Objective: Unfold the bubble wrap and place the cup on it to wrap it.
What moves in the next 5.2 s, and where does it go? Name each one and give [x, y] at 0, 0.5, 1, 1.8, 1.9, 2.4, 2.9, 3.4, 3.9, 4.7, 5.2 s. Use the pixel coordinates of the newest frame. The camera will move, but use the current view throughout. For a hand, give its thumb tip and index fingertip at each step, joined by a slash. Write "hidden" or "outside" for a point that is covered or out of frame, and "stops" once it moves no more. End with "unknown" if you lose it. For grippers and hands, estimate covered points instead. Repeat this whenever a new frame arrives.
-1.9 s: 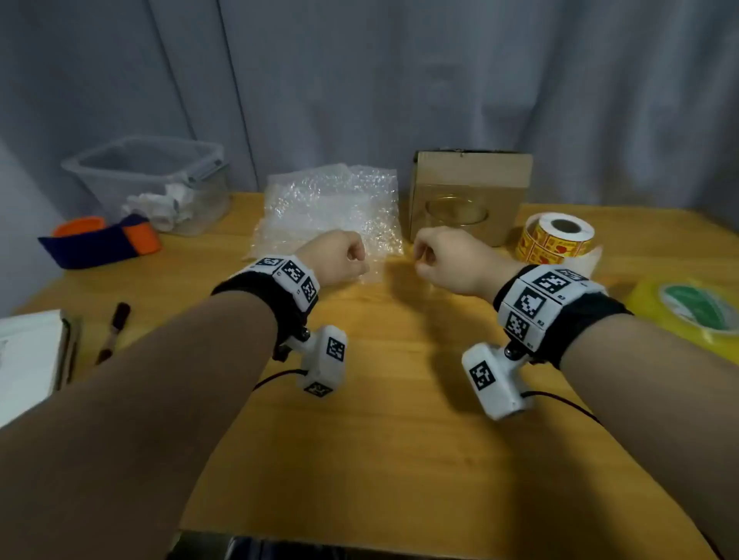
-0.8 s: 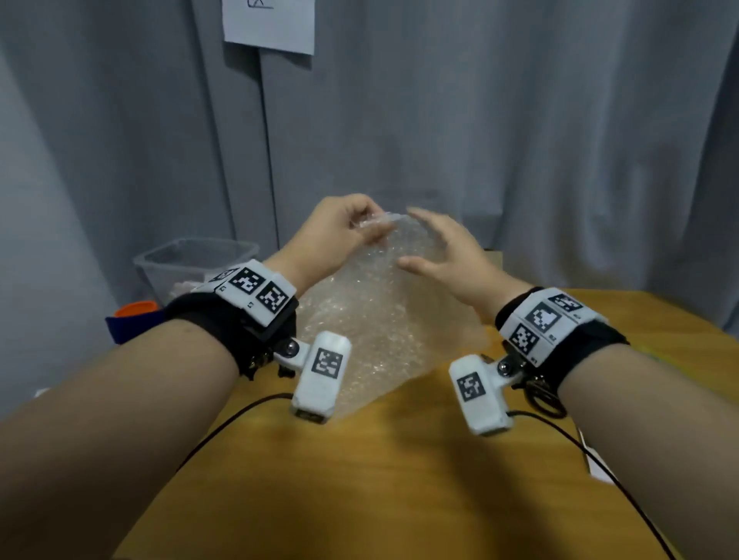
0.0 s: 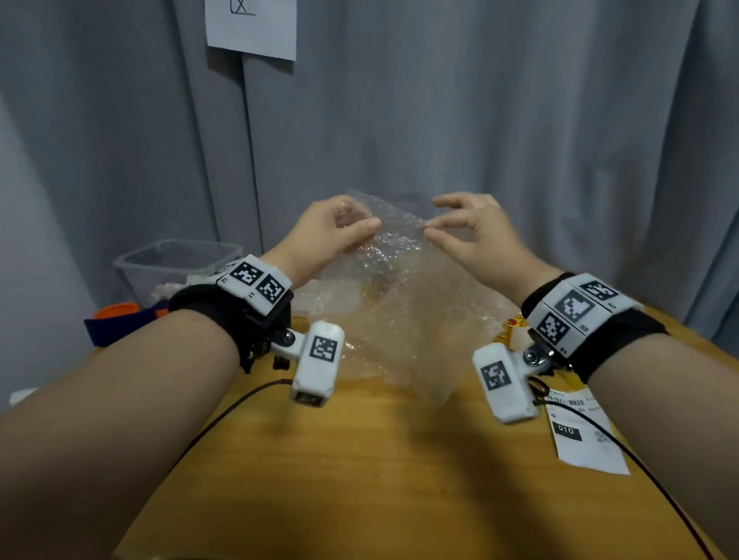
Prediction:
clear bubble wrap sheet: [402, 298] [377, 276] [361, 297] [386, 297] [385, 265] [352, 228] [301, 331] [352, 291] [341, 306] [395, 314] [387, 341]
translucent amber cup: [424, 314] [424, 314] [424, 314] [424, 314] [424, 314] [424, 314] [424, 314] [419, 313] [427, 303] [427, 284] [405, 345]
left hand: [377, 222]/[374, 223] [373, 175]/[368, 183] [316, 229]/[304, 230] [326, 221]/[320, 225] [319, 193]/[318, 191] [297, 189]/[301, 175] [289, 280]/[275, 304] [369, 257]/[360, 208] [332, 252]/[344, 229] [349, 295]/[355, 242] [350, 349]/[335, 292]
right hand: [425, 228]/[421, 227] [426, 245]/[426, 214] [458, 264]/[463, 266] [449, 243]/[451, 244] [459, 216]/[456, 213] [444, 228]/[428, 227] [340, 380]/[359, 392] [424, 307]/[428, 279] [438, 282]/[439, 285] [455, 255]/[452, 265] [434, 317]/[429, 325]

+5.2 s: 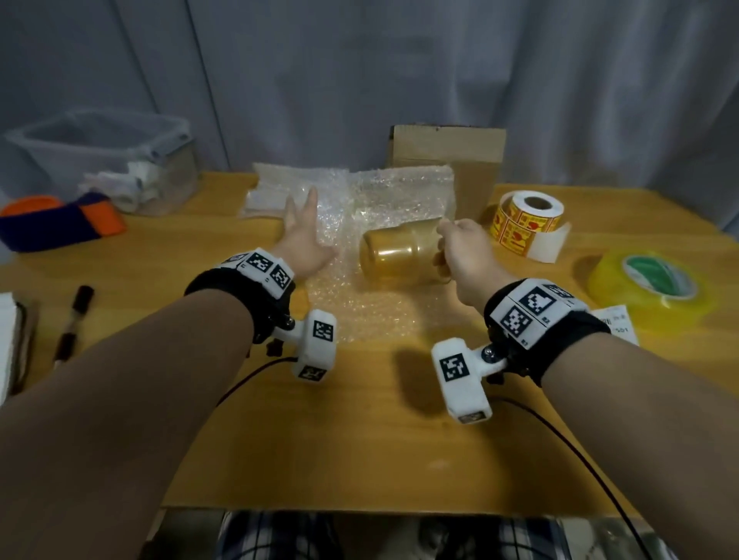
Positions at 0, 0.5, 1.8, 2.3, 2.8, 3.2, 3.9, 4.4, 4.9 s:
clear bubble wrap sheet: [381, 248] [380, 246] [375, 252] [392, 253] [392, 253] [392, 250] [389, 242] [393, 243] [399, 236]
translucent amber cup: [404, 253] [419, 274] [392, 292] [390, 295] [392, 294] [393, 296] [387, 283] [386, 280] [388, 272]
left hand: [335, 257]/[314, 183] [351, 297]/[319, 292] [318, 279]/[292, 253] [342, 252]/[332, 229] [348, 273]/[341, 257] [360, 273]/[363, 279] [387, 293]/[371, 259] [382, 317]/[369, 237] [378, 301]/[366, 270]
right hand: [443, 218]/[435, 228] [451, 238]/[441, 253] [416, 243]/[403, 246] [372, 267]/[401, 251] [373, 260]/[399, 249] [374, 259]/[400, 253] [377, 338]/[370, 243] [383, 316]/[377, 235] [375, 302]/[377, 228]

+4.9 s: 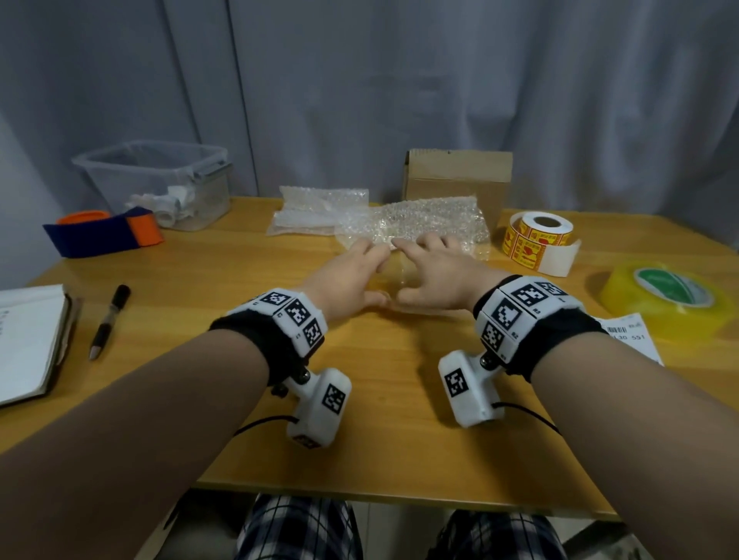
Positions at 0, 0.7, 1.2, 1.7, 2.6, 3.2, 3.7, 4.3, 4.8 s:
clear bubble wrap sheet: [413, 240] [420, 261] [406, 273] [407, 265] [415, 263] [412, 277] [403, 270] [399, 279] [401, 283]
translucent amber cup: [403, 275] [408, 296] [406, 317] [404, 318] [409, 319] [410, 318] [402, 311] [406, 326] [410, 320]
left hand: [393, 302]/[382, 272] [358, 250]/[367, 253] [389, 286]/[398, 299] [394, 284]/[378, 250] [385, 275]/[389, 271] [371, 271]/[367, 271] [370, 278]/[380, 280] [391, 294]/[399, 290] [376, 292]/[379, 291]
right hand: [391, 302]/[393, 235] [403, 327]/[398, 253] [408, 349]/[399, 273] [407, 347]/[380, 248] [410, 348]/[383, 290] [407, 347]/[379, 293] [394, 343]/[378, 288] [403, 350]/[376, 263] [400, 350]/[385, 296]

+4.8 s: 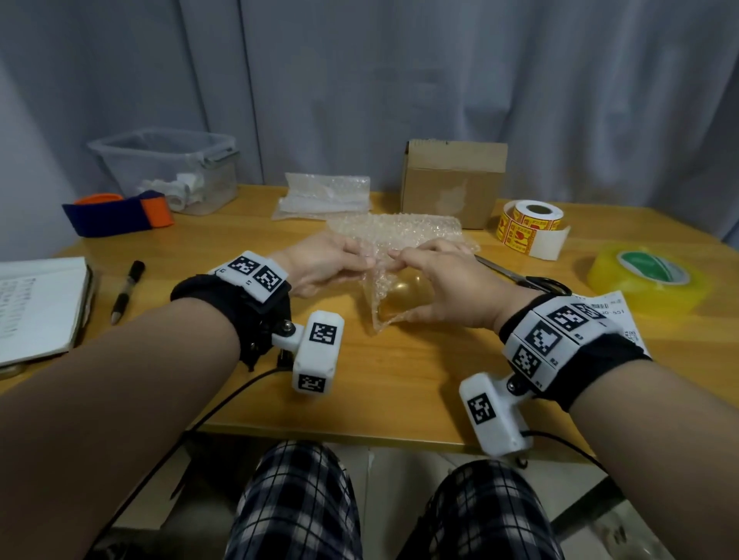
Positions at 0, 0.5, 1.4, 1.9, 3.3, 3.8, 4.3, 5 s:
clear bubble wrap sheet: [400, 256] [399, 256] [400, 248] [409, 226] [394, 235] [398, 234] [400, 238] [398, 241]
translucent amber cup: [408, 290] [407, 296] [405, 291] [403, 277] [398, 264] [402, 261] [406, 267] [412, 267]
left hand: [376, 265]/[380, 265] [378, 267]/[372, 262] [378, 246]/[367, 249] [382, 232]/[375, 227] [397, 269]/[381, 238] [384, 268]/[387, 250] [375, 264]/[384, 246] [409, 246]/[405, 252]
right hand: [398, 316]/[384, 268] [400, 321]/[381, 275] [400, 322]/[370, 262] [400, 300]/[382, 256] [394, 254]/[377, 235] [387, 268]/[376, 238] [390, 270]/[362, 240] [397, 274]/[399, 234]

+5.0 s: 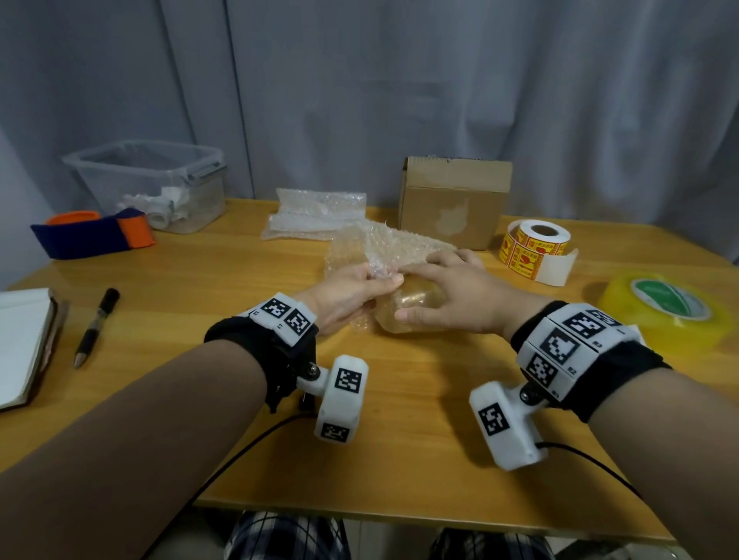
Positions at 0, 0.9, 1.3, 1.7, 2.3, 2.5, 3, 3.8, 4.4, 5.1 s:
clear bubble wrap sheet: [396, 271] [397, 270] [394, 271] [411, 275] [416, 286] [415, 286] [406, 286] [406, 283] [409, 286] [426, 294]
left hand: [408, 279]/[404, 281] [399, 263]/[408, 279] [380, 280]/[388, 282] [388, 267]/[387, 280] [375, 281]/[385, 294] [396, 294]/[387, 289] [400, 284]/[405, 280] [398, 261]/[398, 261] [408, 285]/[401, 265] [410, 283]/[420, 267]
right hand: [396, 312]/[397, 263] [411, 322]/[378, 277] [413, 326]/[377, 269] [411, 335]/[378, 273] [401, 321]/[375, 274] [401, 320]/[396, 272] [402, 289]/[395, 271] [402, 325]/[395, 258] [399, 314]/[411, 244] [402, 244]/[406, 243]

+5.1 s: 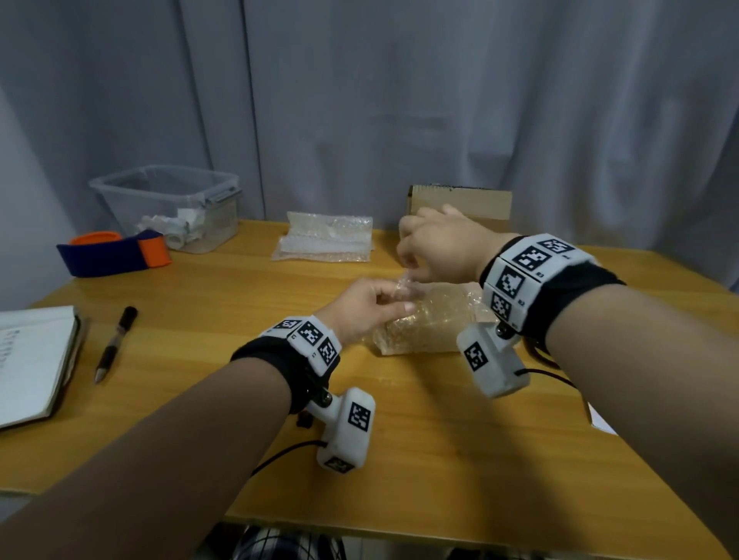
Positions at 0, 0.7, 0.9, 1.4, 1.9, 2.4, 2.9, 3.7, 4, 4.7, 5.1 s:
clear bubble wrap sheet: [430, 318] [442, 324] [443, 330] [441, 329] [450, 322] [455, 341] [425, 316] [423, 313] [427, 304] [443, 287] [456, 288]
translucent amber cup: [425, 320] [435, 330] [435, 333] [434, 332] [439, 328] [434, 329] [416, 314] [414, 308] [419, 300] [431, 298] [439, 298]
left hand: [414, 307]/[423, 291] [421, 321]/[420, 325] [420, 317]/[433, 310] [412, 314]/[417, 300] [416, 310]/[425, 298] [415, 300]/[422, 292] [398, 285]/[405, 274] [401, 320]/[397, 273] [422, 328]/[402, 266] [441, 299]/[425, 262] [438, 311]/[432, 268]
right hand: [407, 270]/[410, 268] [436, 274]/[445, 274] [464, 303]/[395, 275] [426, 303]/[414, 295] [457, 281]/[467, 278] [422, 306]/[444, 310] [407, 329]/[413, 273] [402, 313]/[401, 276] [407, 307]/[418, 281] [455, 269]/[444, 267] [467, 289]/[451, 256]

